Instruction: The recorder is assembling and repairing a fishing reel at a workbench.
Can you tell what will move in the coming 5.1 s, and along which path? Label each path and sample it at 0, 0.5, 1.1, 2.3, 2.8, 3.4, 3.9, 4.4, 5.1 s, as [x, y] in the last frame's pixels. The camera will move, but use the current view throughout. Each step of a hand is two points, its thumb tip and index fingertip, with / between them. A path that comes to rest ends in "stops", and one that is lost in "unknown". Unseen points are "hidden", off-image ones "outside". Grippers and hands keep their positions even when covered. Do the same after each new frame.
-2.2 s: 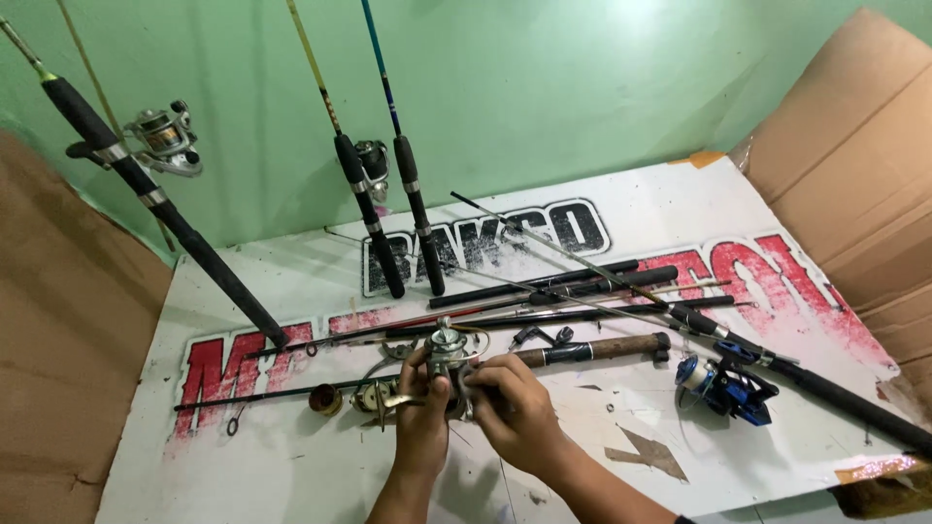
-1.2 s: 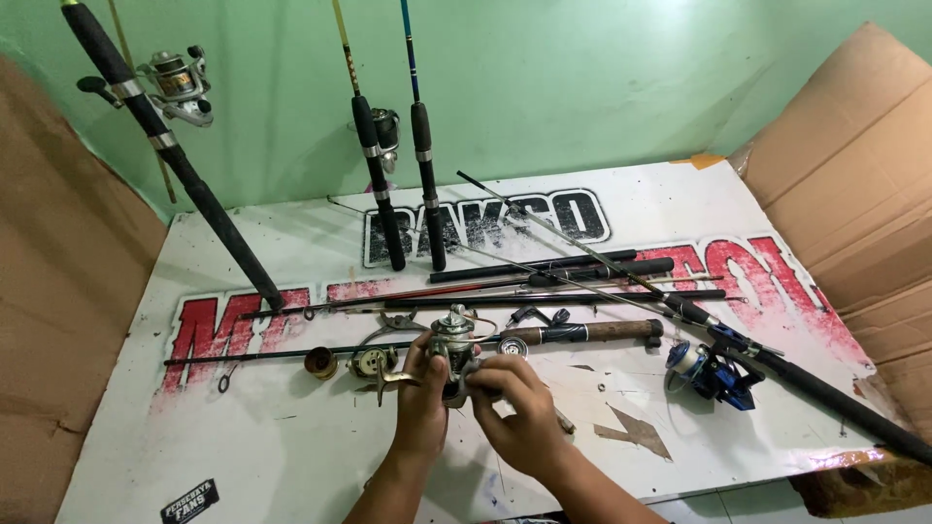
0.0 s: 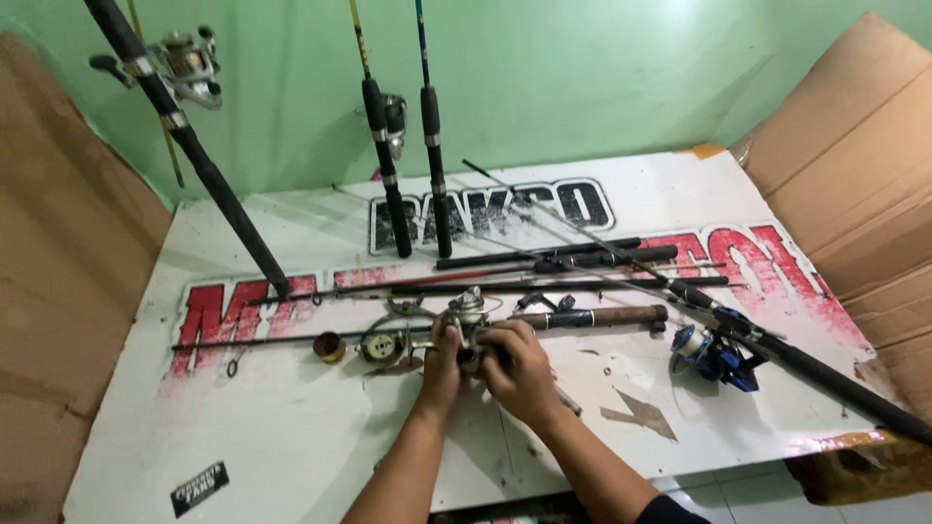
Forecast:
right hand: [487, 351]/[479, 339] [479, 357]/[476, 346] [484, 358]/[482, 342] [476, 367]/[476, 356] stops

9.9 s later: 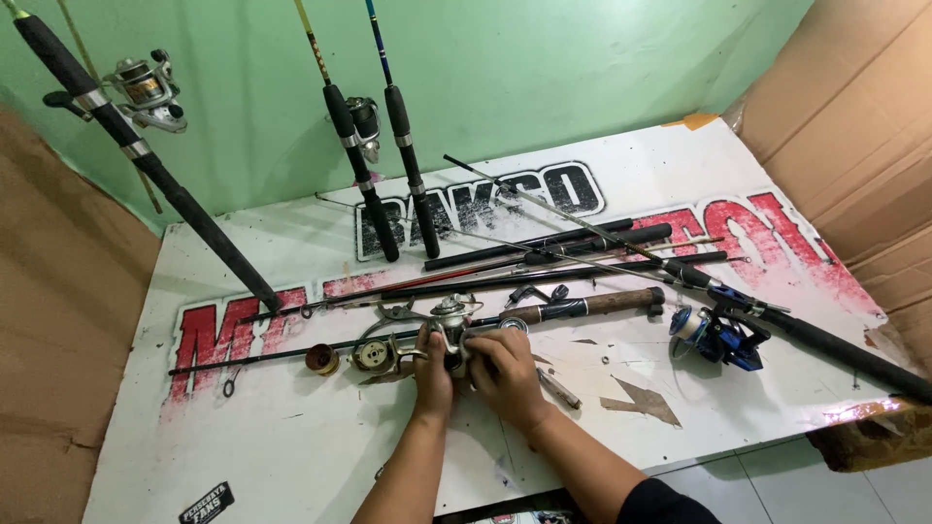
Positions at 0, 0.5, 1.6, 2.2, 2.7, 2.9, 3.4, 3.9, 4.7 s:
left hand: [433, 333]/[437, 320] [429, 333]/[434, 318] [429, 329]/[456, 323] [432, 329]/[444, 311] [442, 328]/[447, 318] [442, 336]/[450, 327] stops

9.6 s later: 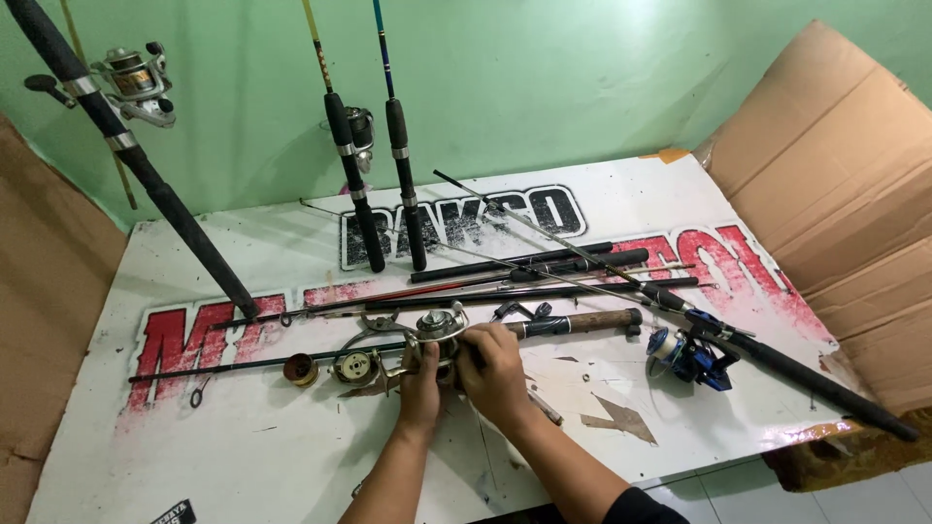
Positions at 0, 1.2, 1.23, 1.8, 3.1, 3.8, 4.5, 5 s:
small gray sandpaper piece: hidden [440, 363] [444, 358] [475, 337] hidden hidden [478, 326] [473, 324]
left hand: [432, 342]/[427, 331] [429, 347]/[430, 343] [428, 347]/[428, 343] [452, 361]/[438, 337] [458, 355]/[436, 328] [466, 362]/[440, 323] [457, 355]/[437, 326] [456, 355]/[439, 325]
right hand: [459, 349]/[457, 339] [451, 367]/[444, 359] [457, 363]/[451, 355] [482, 340]/[476, 336] [468, 354]/[462, 347] [461, 359]/[449, 354] [476, 356]/[463, 353] [459, 362]/[441, 364]

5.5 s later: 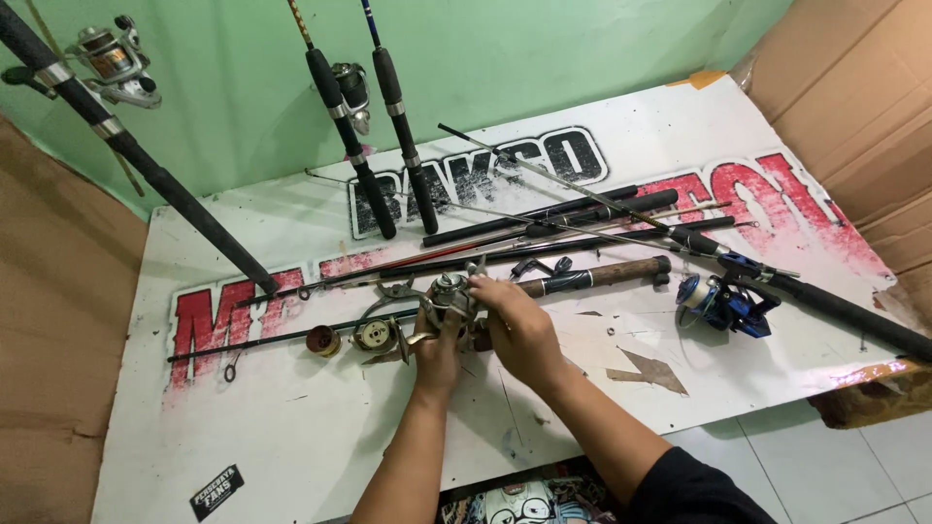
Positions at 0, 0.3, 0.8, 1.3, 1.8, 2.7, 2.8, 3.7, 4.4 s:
silver spinning reel: [450, 300] [452, 310] [450, 322] [445, 329] [438, 321] [433, 320] [437, 321] [446, 319] [452, 304]
small gray sandpaper piece: [479, 272] [476, 297] [476, 331] [485, 338] [466, 318] [459, 335] [467, 323] hidden hidden
left hand: [455, 309]/[442, 287] [456, 322]/[448, 297] [432, 328]/[438, 301] [429, 328]/[445, 310] [428, 326]/[438, 306] [412, 327]/[438, 305] [417, 325]/[451, 304] [428, 329]/[455, 315] [447, 323]/[458, 301]
right hand: [487, 300]/[467, 289] [494, 308]/[480, 299] [482, 313]/[466, 306] [497, 313]/[484, 302] [470, 321]/[464, 309] [469, 335]/[461, 325] [477, 322]/[470, 312] [476, 335]/[466, 326] [471, 320]/[462, 311]

